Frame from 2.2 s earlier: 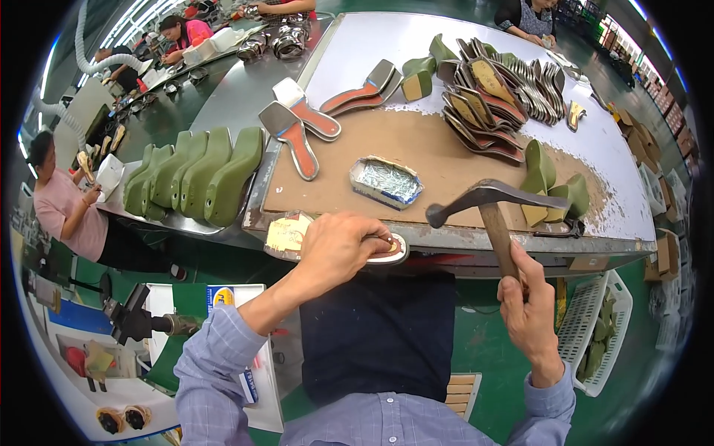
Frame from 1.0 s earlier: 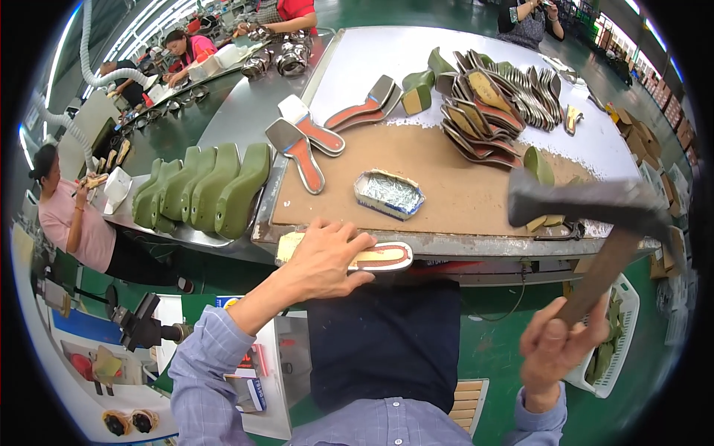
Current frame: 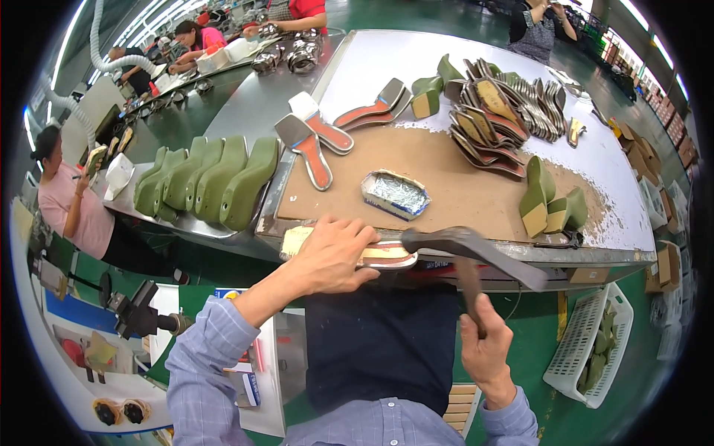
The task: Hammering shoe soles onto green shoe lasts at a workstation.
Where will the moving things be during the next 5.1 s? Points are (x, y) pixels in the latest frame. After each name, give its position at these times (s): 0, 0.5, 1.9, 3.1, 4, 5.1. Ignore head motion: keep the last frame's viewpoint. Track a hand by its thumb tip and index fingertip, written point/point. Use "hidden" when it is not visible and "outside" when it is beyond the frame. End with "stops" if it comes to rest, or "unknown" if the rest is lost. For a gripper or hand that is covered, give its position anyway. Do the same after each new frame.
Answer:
hammer with wooden handle: (469, 279) (503, 217) hidden (496, 214) stops
green shoe last with insole: (350, 249) (349, 248) (281, 171) (280, 181) (281, 174) (226, 159)
green shoe last with insole: (249, 184) (249, 184) (249, 184) (249, 184) (250, 168) (199, 194)
green shoe last with insole: (182, 175) (182, 175) (182, 175) (155, 170) stops
green shoe last with insole: (166, 183) (166, 183) (166, 183) (138, 197) (146, 189) (146, 189)
pair of green shoe lasts with insoles: (148, 184) (148, 184) (144, 174) (134, 178) stops
orange and gray insole: (306, 151) (306, 151) (306, 151) (306, 151) (306, 151) (364, 83)
left hand: (374, 273)/(373, 239) (373, 270)/(392, 230) (151, 194)/(128, 196) (165, 170)/(152, 161) (282, 200)/(257, 179) (363, 116)/(352, 94)
right hand: (458, 318)/(476, 295) (485, 253)/(480, 242) (296, 244)/(314, 195) (285, 259)/(295, 206) (275, 237)/(290, 195) (412, 219)/(419, 196)

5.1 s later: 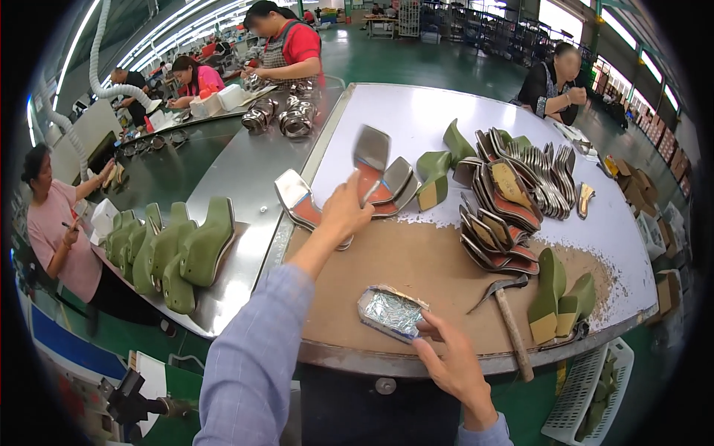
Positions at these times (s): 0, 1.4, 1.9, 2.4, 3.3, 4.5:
small box of nails: (393, 312) (403, 327) stops
green shoe last: (578, 301) (592, 311) (611, 292) (454, 404) (337, 399) (346, 384)
orange and gray insole: (369, 167) (396, 238) stops
orange and gray insole: (306, 207) (260, 243) (272, 263) (345, 345) (341, 358) (342, 349)
left hand: (366, 202)/(354, 174) (266, 245)/(271, 243) (268, 260)/(292, 263) (320, 345)/(342, 319) (268, 344)/(262, 321) (431, 307)/(431, 298)
right hand: (417, 342)/(426, 314) (545, 318)/(558, 296) (611, 290)/(622, 279) (502, 340)/(482, 322) (388, 389)/(393, 363) (392, 387)/(391, 361)

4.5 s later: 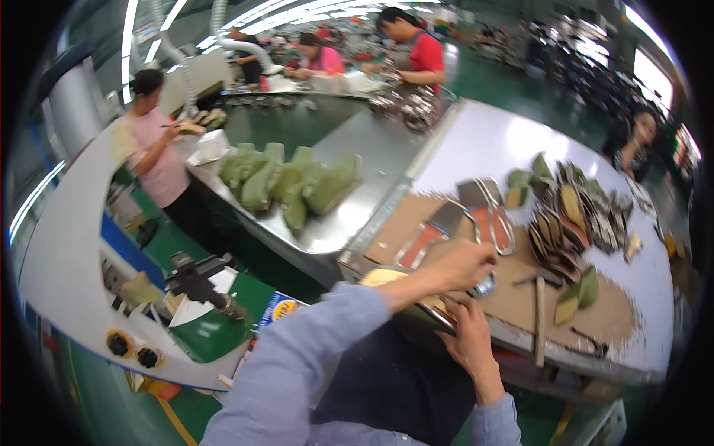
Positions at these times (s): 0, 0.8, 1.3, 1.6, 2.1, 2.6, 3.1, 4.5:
hammer with wooden handle: (540, 312) (562, 296) (534, 319) (535, 327) (538, 320) (620, 285) (536, 308) (531, 311)
green shoe last: (415, 303) (405, 308) (405, 307) (406, 306) (406, 305) (406, 307) (405, 309) (398, 322)
orange and gray insole: (411, 290) (411, 300) (411, 299) (411, 298) (412, 297) (409, 299) (409, 301) (408, 308)
left hand: (491, 266)/(492, 261) (447, 310)/(447, 306) (451, 312)/(448, 307) (428, 319)/(439, 289) (433, 322)/(431, 292) (432, 323)/(427, 293) (436, 334)/(436, 298) (438, 325)/(446, 282)
right hand: (440, 334)/(450, 303) (548, 338)/(561, 315) (517, 374)/(535, 351) (510, 378)/(535, 348) (526, 375)/(548, 346) (582, 358)/(594, 329) (534, 347)/(539, 322) (527, 348)/(534, 330)

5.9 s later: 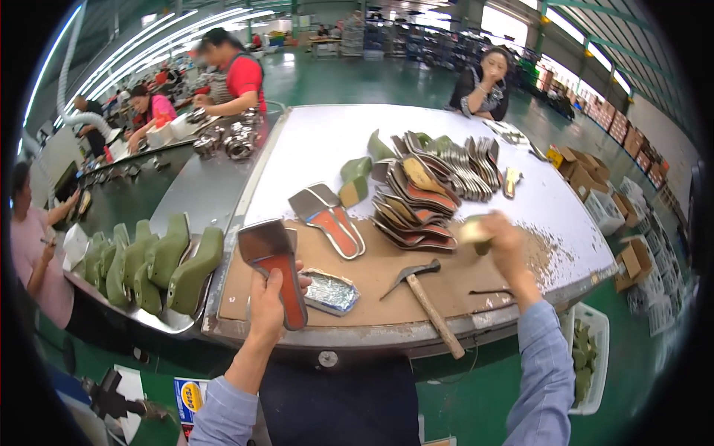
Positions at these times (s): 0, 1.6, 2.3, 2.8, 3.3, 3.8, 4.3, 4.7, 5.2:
hammer with wooden handle: (428, 307) (428, 307) (428, 307) (437, 297) (376, 347) (420, 344) (427, 320) (421, 342) (414, 321)
green shoe last: (477, 234) (291, 362) (280, 358) (286, 357) (286, 357) (288, 356) (283, 358) (289, 357) (283, 358)
orange and gray insole: (277, 273) (284, 348) (280, 348) (286, 347) (285, 348) (287, 346) (283, 349) (288, 347) (281, 348)
left hand: (275, 262)/(284, 253) (342, 286)/(343, 280) (311, 342)/(312, 330) (326, 341)/(322, 336) (327, 348)/(319, 341) (310, 367)/(306, 337) (311, 367)/(304, 340) (314, 368)/(306, 339) (316, 368)/(322, 328)
right hand: (484, 236)/(482, 225) (330, 367)/(317, 342) (367, 346)/(371, 316) (445, 333)/(443, 310) (412, 379)/(411, 357) (428, 385)/(433, 357) (443, 372)/(457, 347) (414, 386)/(420, 362) (436, 345)/(430, 324)

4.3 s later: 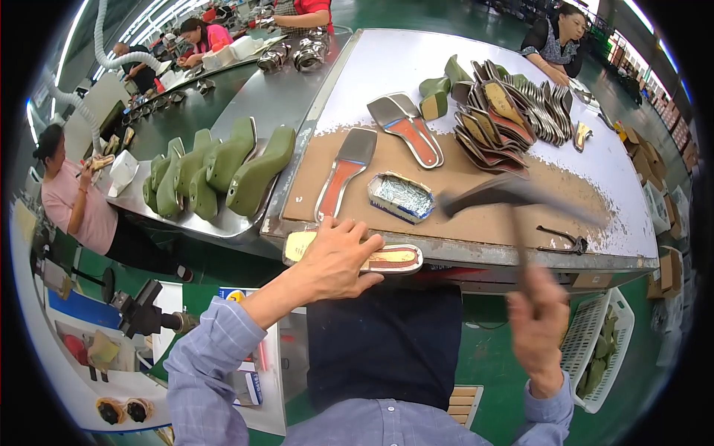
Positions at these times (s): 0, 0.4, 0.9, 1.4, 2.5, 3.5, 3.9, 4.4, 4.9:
hammer with wooden handle: (518, 236) (505, 261) (497, 241) (511, 221) (515, 237) stops
green shoe last: (353, 262) (358, 261) (351, 262) (289, 170) stops
green shoe last: (457, 70) (457, 70) (457, 70) (457, 70) (475, 80) (347, 259) (365, 237) (372, 261) (373, 259)
orange and gray insole: (344, 173) (344, 173) (344, 173) (344, 173) (330, 189) (345, 207) (340, 205) (343, 243) (346, 241)
left hand: (379, 276)/(378, 244) (382, 277)/(381, 244) (384, 278)/(399, 235) (284, 199)/(263, 195) (343, 229)/(311, 199) (342, 242)/(378, 234) (295, 192)/(315, 156) (421, 199)/(425, 191) (416, 197)/(418, 194)
right hand: (517, 301)/(540, 272) (484, 311)/(499, 283) (509, 273)/(511, 247) (516, 252)/(520, 231) (468, 83)/(484, 79) (405, 286)/(414, 249) (421, 270)/(439, 232) (404, 278)/(409, 250) (402, 275)/(409, 247)

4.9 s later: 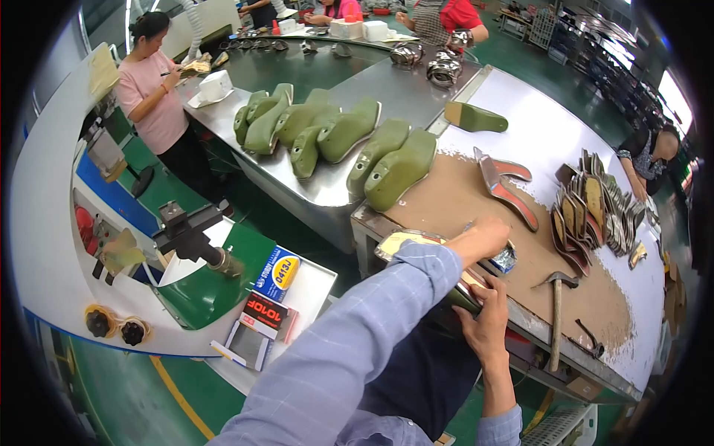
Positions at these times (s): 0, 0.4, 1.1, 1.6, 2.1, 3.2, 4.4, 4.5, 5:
hammer with wooden handle: (557, 314) (557, 314) (557, 314) (557, 314) (558, 307) (581, 328) (577, 312) stops
green shoe last: (446, 284) (436, 283) (430, 280) (430, 277) (429, 275) (424, 278) (415, 178) (418, 185) (421, 196)
orange and gray insole: (430, 259) (441, 264) (447, 265) (452, 271) (454, 270) (448, 274) hidden hidden hidden
orange and gray insole: (505, 193) (505, 193) (505, 193) (505, 193) (505, 193) (505, 193) (505, 193) (505, 193) (569, 228)
left hand: (490, 243)/(492, 241) (490, 239)/(491, 237) (499, 238)/(500, 233) (474, 279)/(474, 276) (475, 284)/(474, 280) (451, 299)/(455, 265) (407, 201)/(394, 176) (404, 213)/(391, 194) (456, 131)/(454, 105)
right hand: (456, 308)/(477, 286) (448, 308)/(467, 284) (447, 307)/(464, 284) (495, 314)/(518, 296) (546, 341)/(556, 321) (533, 364)/(554, 342) (531, 273)/(541, 258) (519, 238)/(528, 223) (555, 266)/(544, 254)

